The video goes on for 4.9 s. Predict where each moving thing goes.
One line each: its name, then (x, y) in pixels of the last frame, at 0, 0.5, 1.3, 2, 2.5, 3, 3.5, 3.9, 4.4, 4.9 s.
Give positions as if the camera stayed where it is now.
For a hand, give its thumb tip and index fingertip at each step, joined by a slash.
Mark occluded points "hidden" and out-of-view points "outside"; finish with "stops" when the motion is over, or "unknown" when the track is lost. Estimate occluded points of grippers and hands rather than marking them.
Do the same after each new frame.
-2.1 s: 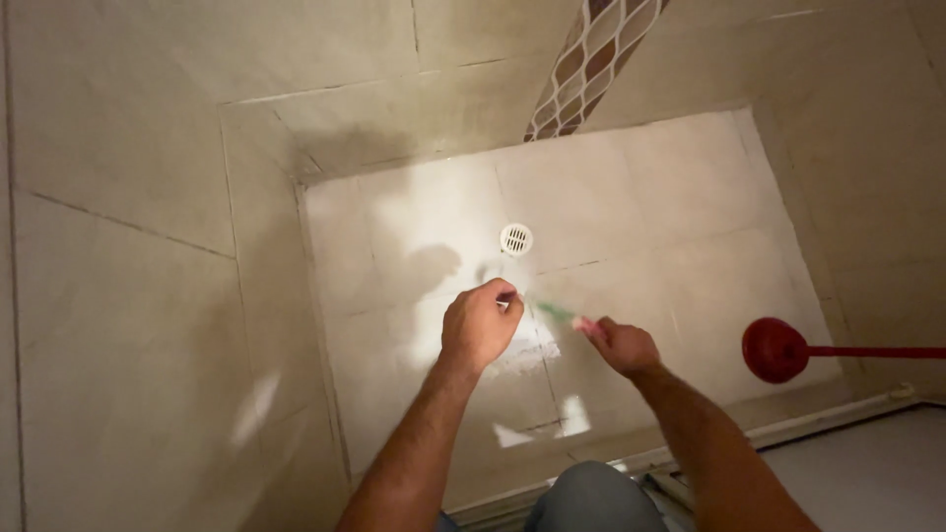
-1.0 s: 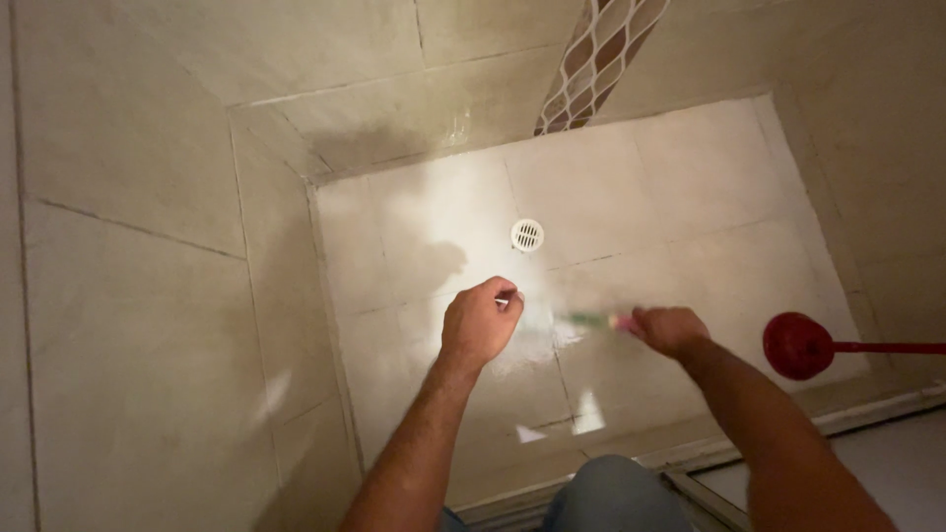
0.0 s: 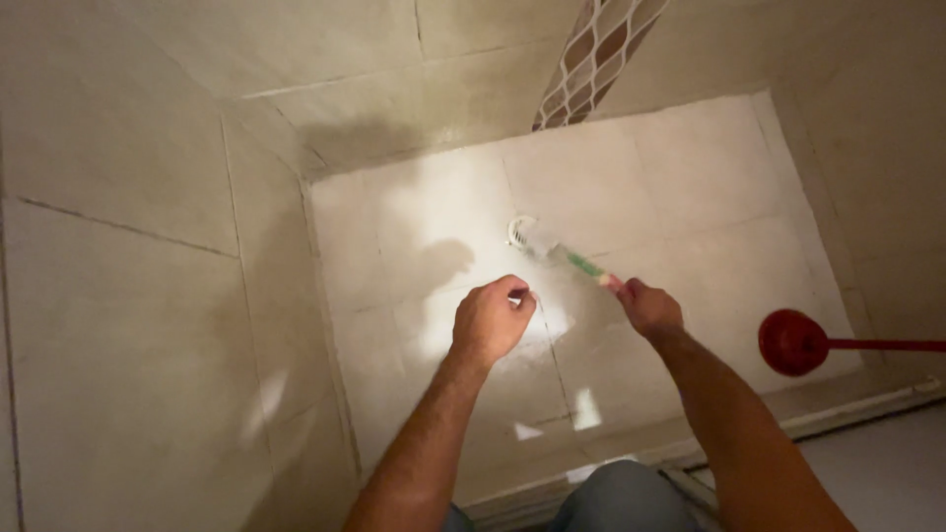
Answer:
toilet brush with green and pink handle: (575, 260) (573, 355) (561, 431) (469, 320) (514, 265) (498, 340) (600, 245) (548, 285) (559, 284) (524, 299)
left hand: (533, 296)/(525, 293) (518, 338)/(512, 335) (498, 371)/(493, 369) (504, 371)/(501, 370) (495, 369)/(492, 369) (518, 387)/(514, 386) (534, 372)/(528, 368) (548, 406)/(542, 406) stops
right hand: (610, 286)/(627, 296) (616, 358)/(636, 366) (587, 412)/(600, 400) (502, 338)/(523, 343) (519, 298)/(531, 315) (537, 355)/(552, 360) (604, 282)/(609, 299) (574, 331)/(581, 338) (592, 313)/(607, 319) (563, 335)/(569, 337)

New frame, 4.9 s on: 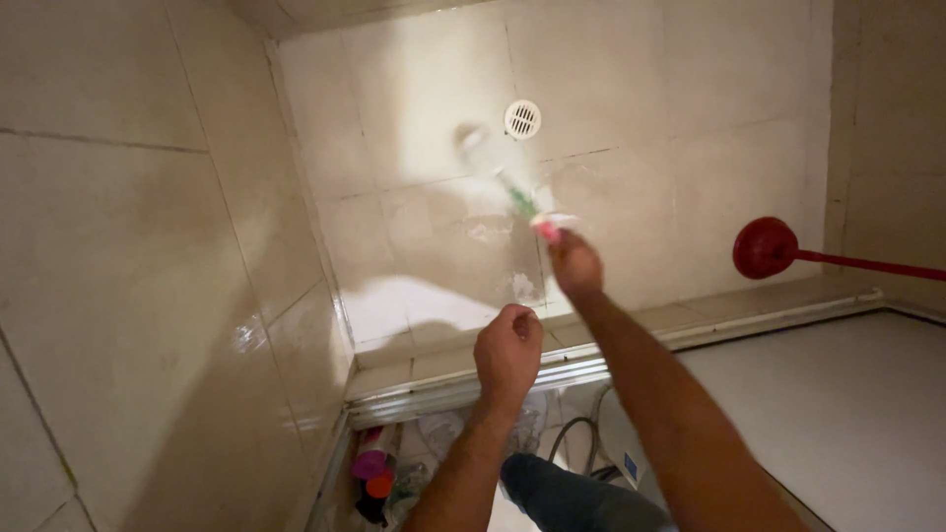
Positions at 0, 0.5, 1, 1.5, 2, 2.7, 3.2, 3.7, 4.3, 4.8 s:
toilet brush with green and pink handle: (517, 197) (553, 168) (556, 175) (587, 222) (582, 304) (551, 377) outside outside outside outside
left hand: (535, 315)/(531, 315) (531, 328)/(527, 327) (545, 332)/(539, 330) (541, 403)/(539, 399) (523, 503)/(520, 498) (493, 531)/(488, 525) outside outside outside outside
right hand: (552, 235)/(558, 237) (566, 221)/(568, 218) (571, 224)/(576, 227) (587, 285)/(583, 297) (580, 374)/(584, 378) (569, 454)/(567, 444) outside outside outside outside

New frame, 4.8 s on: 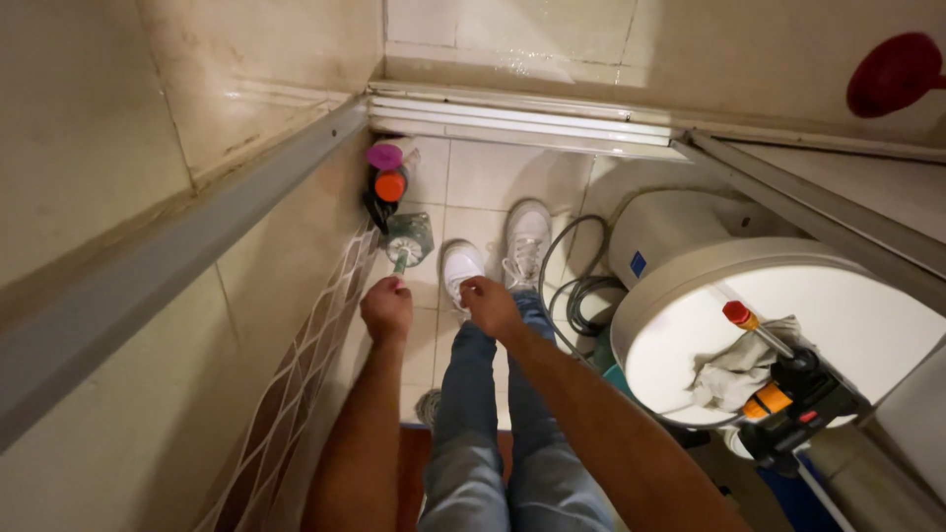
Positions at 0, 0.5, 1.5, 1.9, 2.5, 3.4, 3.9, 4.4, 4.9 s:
toilet brush with green and pink handle: (401, 265) (397, 265) (435, 279) (465, 287) (473, 301) hidden hidden hidden (420, 251)
bottle with purple cap: (390, 154) (390, 154) (390, 154) (390, 154) (390, 154) (390, 154) (387, 156) (451, 149) outside
bottle with orange cap: (395, 180) (395, 180) (395, 180) (395, 180) (395, 180) (395, 180) (417, 189) (441, 197) (541, 94)
small white plastic piece: (456, 313) (469, 320) (474, 353) (490, 364) (483, 334) (469, 278) (474, 251) (480, 222) hidden
left hand: (397, 287)/(396, 280) (395, 279)/(391, 278) (434, 296)/(432, 288) (473, 308)/(468, 297) (480, 330)/(477, 315) (428, 242)/(403, 222) (429, 185)/(406, 160) (458, 191)/(442, 177) (562, 117)/(533, 71)
right hand: (464, 293)/(461, 291) (472, 299)/(471, 299) (484, 361)/(476, 357) (498, 373)/(491, 368) (493, 364)/(497, 346) (467, 262)/(472, 246) (397, 166)/(392, 143) (451, 171)/(461, 144) (671, 14)/outside

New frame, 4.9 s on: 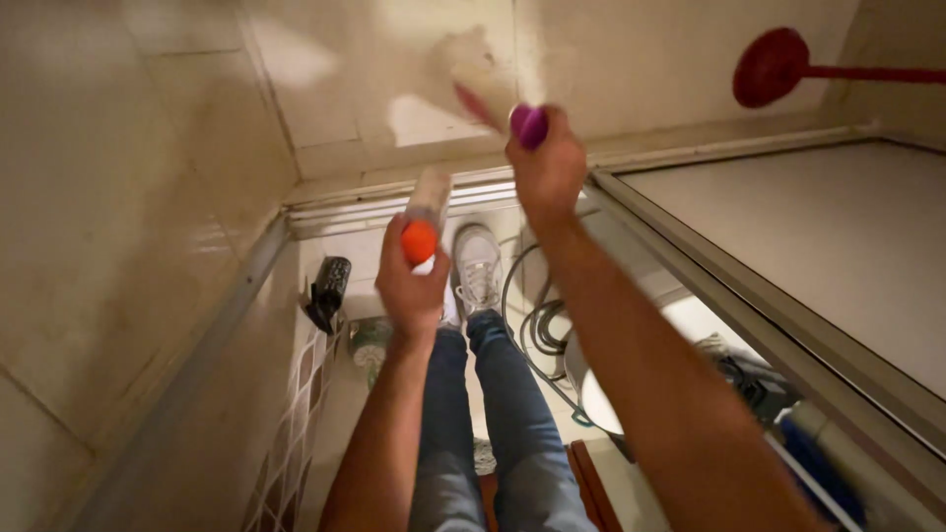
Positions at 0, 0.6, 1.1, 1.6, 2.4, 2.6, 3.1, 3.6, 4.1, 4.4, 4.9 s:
toilet brush with green and pink handle: (370, 366) (370, 366) (370, 366) (370, 366) (370, 366) (370, 366) (370, 366) (360, 381) (360, 385) (363, 383) (366, 390)
bottle with purple cap: (501, 109) (652, 132) (655, 127) (685, 127) stops
bottle with orange cap: (424, 217) (490, 176) (496, 163) (483, 157) (636, 131) (637, 131) (646, 132) stops
left hand: (440, 247)/(402, 218) (495, 189)/(470, 154) (502, 180)/(477, 144) (494, 172)/(469, 134) (435, 233)/(422, 209) (422, 251)/(409, 231) (370, 342)/(367, 342) (369, 401)/(364, 415) (367, 405)/(371, 424) (374, 413)/(366, 406) (376, 421)/(370, 406)
right hand: (513, 137)/(540, 116) (647, 119)/(673, 110) (667, 140)/(681, 133) (572, 128)/(574, 125) (635, 125)/(644, 115) (634, 127)/(644, 111) (439, 227)/(432, 211) (377, 346)/(383, 344) (385, 342)/(396, 358) (375, 331)/(382, 346) (380, 335)/(374, 350)

